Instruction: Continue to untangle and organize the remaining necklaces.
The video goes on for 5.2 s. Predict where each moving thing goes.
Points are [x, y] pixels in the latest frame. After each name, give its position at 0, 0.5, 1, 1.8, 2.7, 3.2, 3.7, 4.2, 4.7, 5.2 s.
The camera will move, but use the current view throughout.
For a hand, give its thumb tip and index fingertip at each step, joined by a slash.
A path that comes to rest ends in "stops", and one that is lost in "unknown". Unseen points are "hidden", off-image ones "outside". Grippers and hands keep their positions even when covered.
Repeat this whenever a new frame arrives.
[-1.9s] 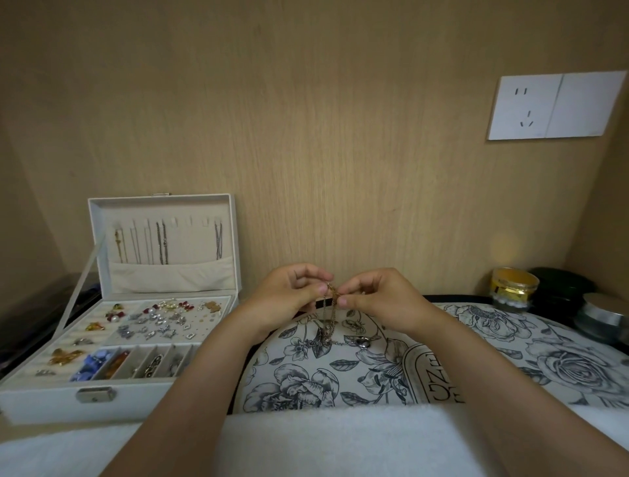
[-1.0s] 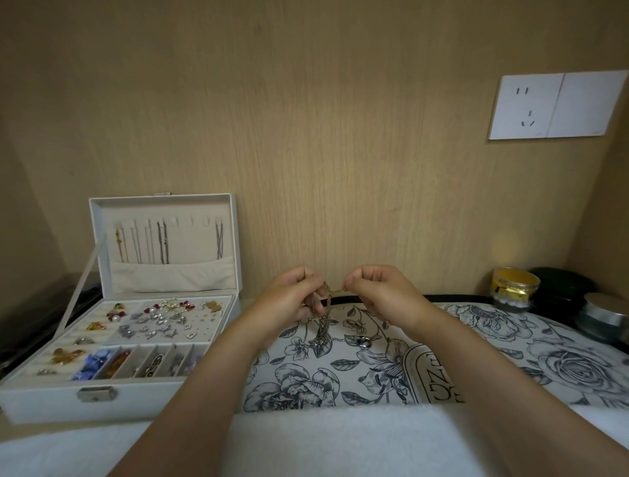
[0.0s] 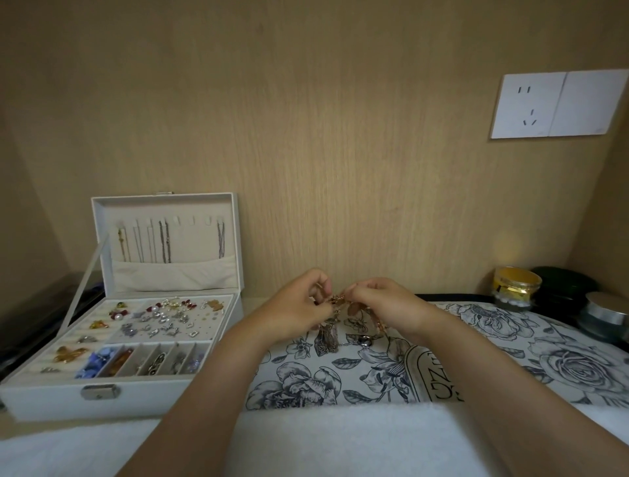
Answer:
tangled bunch of necklaces: [333, 320] [335, 319] [317, 323] [321, 299] [322, 328] [327, 315] [331, 313] [322, 325] [320, 319] [321, 317]
left hand: [327, 308]/[332, 297] [337, 299]/[352, 298] [322, 286]/[327, 298] [296, 269]/[297, 278] [324, 319]/[327, 320] [324, 290]/[328, 294] [339, 298]/[339, 299] [330, 296]/[328, 302] [311, 288]/[327, 295] [315, 261]/[325, 293]
right hand: [341, 293]/[339, 309] [345, 292]/[340, 305] [346, 303]/[343, 302] [356, 281]/[355, 292] [405, 294]/[409, 315] [334, 314]/[333, 324] [344, 298]/[339, 301] [337, 303]/[335, 304] [346, 297]/[348, 306] [351, 289]/[351, 297]

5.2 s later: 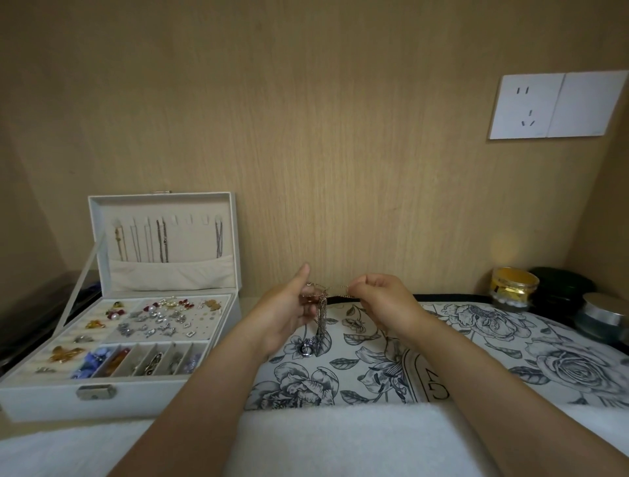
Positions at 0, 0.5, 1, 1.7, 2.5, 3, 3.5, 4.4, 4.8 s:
tangled bunch of necklaces: [318, 317] [323, 318] [352, 326] [348, 324] [334, 312] [336, 319] [337, 316] [328, 321] [322, 317]
left hand: [313, 261]/[323, 293] [323, 268]/[327, 276] [339, 333]/[334, 329] [340, 320]/[344, 314] [327, 290]/[330, 299] [328, 314]/[331, 319] [331, 303]/[332, 311] [345, 298]/[344, 316] [334, 286]/[338, 304]
right hand: [349, 289]/[349, 297] [329, 318]/[328, 317] [363, 305]/[366, 316] [357, 318]/[351, 312] [343, 293]/[344, 311] [336, 298]/[340, 317] [354, 310]/[345, 307] [341, 298]/[338, 306] [335, 305]/[337, 293]

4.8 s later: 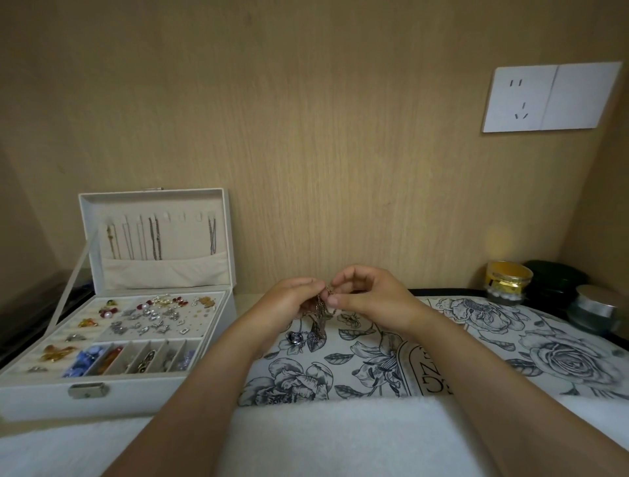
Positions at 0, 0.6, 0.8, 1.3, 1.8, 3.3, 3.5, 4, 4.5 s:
tangled bunch of necklaces: [316, 313] [327, 313] [317, 313] [337, 315] [316, 328] [336, 352] [333, 351] [326, 326] [339, 326]
left hand: [328, 281]/[332, 299] [332, 292]/[338, 301] [318, 288]/[321, 295] [328, 298]/[320, 310] [303, 315]/[311, 319] [327, 353]/[336, 338] [332, 333]/[331, 333] [310, 303]/[317, 300] [333, 319]/[334, 316]
right hand: [329, 301]/[331, 289] [344, 293]/[334, 292] [339, 299]/[336, 302] [350, 305]/[356, 317] [337, 320]/[323, 318] [342, 345]/[339, 343] [339, 347]/[338, 346] [339, 302]/[334, 311] [326, 298]/[321, 307]

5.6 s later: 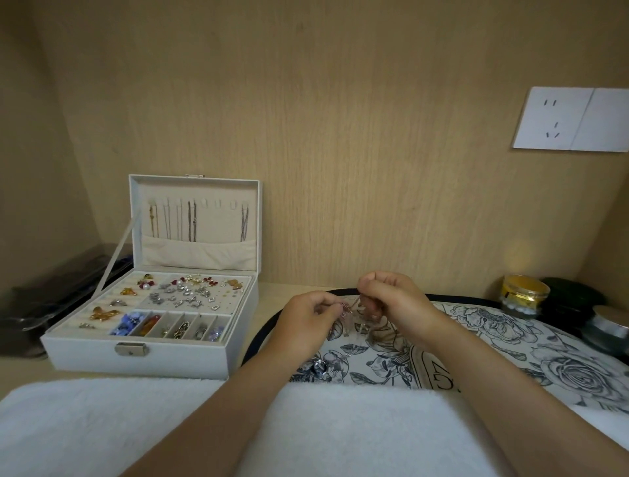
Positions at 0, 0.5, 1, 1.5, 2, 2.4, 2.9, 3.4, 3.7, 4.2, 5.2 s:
tangled bunch of necklaces: [351, 316] [351, 314] [348, 324] [346, 318] [346, 314] [359, 308] [341, 318] [334, 330] [340, 332] [328, 319] [322, 320]
left hand: [341, 303]/[349, 303] [328, 296]/[334, 296] [351, 303]/[342, 302] [332, 298]/[335, 304] [322, 294]/[321, 300] [329, 298]/[333, 305] [343, 321]/[328, 319] [287, 330]/[288, 326] [342, 328]/[353, 321] [320, 294]/[330, 302] [331, 282]/[335, 291]
right hand: [355, 287]/[358, 297] [350, 294]/[346, 305] [343, 295]/[346, 311] [347, 298]/[345, 305] [363, 287]/[367, 305] [379, 262]/[369, 278] [354, 323]/[347, 304] [378, 329]/[381, 321] [352, 329]/[353, 336] [351, 297]/[351, 307] [342, 301]/[335, 307]

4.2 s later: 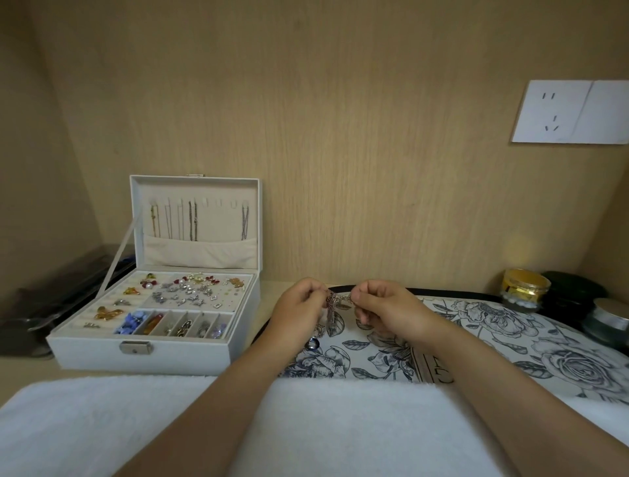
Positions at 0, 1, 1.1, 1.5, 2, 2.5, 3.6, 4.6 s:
left hand: [321, 290]/[331, 298] [332, 278]/[335, 288] [329, 281]/[333, 291] [329, 286]/[331, 291] [333, 286]/[333, 293] [328, 287]/[334, 296] [321, 287]/[331, 296] [314, 300]/[319, 287]
right hand: [352, 293]/[352, 303] [342, 297]/[336, 303] [343, 290]/[343, 309] [348, 274]/[345, 301] [341, 294]/[345, 310] [362, 286]/[369, 289] [351, 282]/[350, 287] [373, 308]/[364, 290]

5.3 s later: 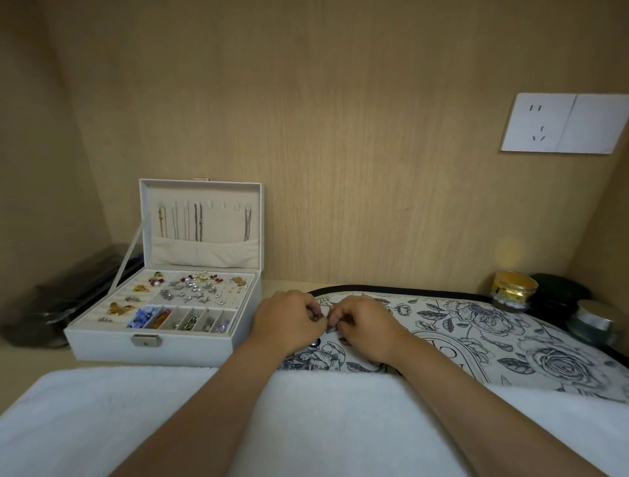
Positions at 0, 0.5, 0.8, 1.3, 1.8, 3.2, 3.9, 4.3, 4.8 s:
tangled bunch of necklaces: [323, 329] [327, 316] [327, 317] [322, 318] [330, 317] [344, 299] [337, 306] [350, 313] [351, 318]
left hand: [328, 314]/[321, 309] [321, 297]/[325, 304] [327, 293]/[325, 309] [325, 287]/[324, 309] [336, 305]/[332, 290] [338, 298]/[338, 312] [333, 290]/[332, 301] [326, 286]/[335, 303] [311, 290]/[317, 303]
right hand: [342, 322]/[328, 326] [334, 313]/[329, 299] [335, 308]/[333, 312] [325, 311]/[326, 315] [338, 297]/[334, 310] [353, 279]/[348, 296] [372, 259]/[383, 277] [360, 275]/[376, 282] [363, 290]/[372, 297]

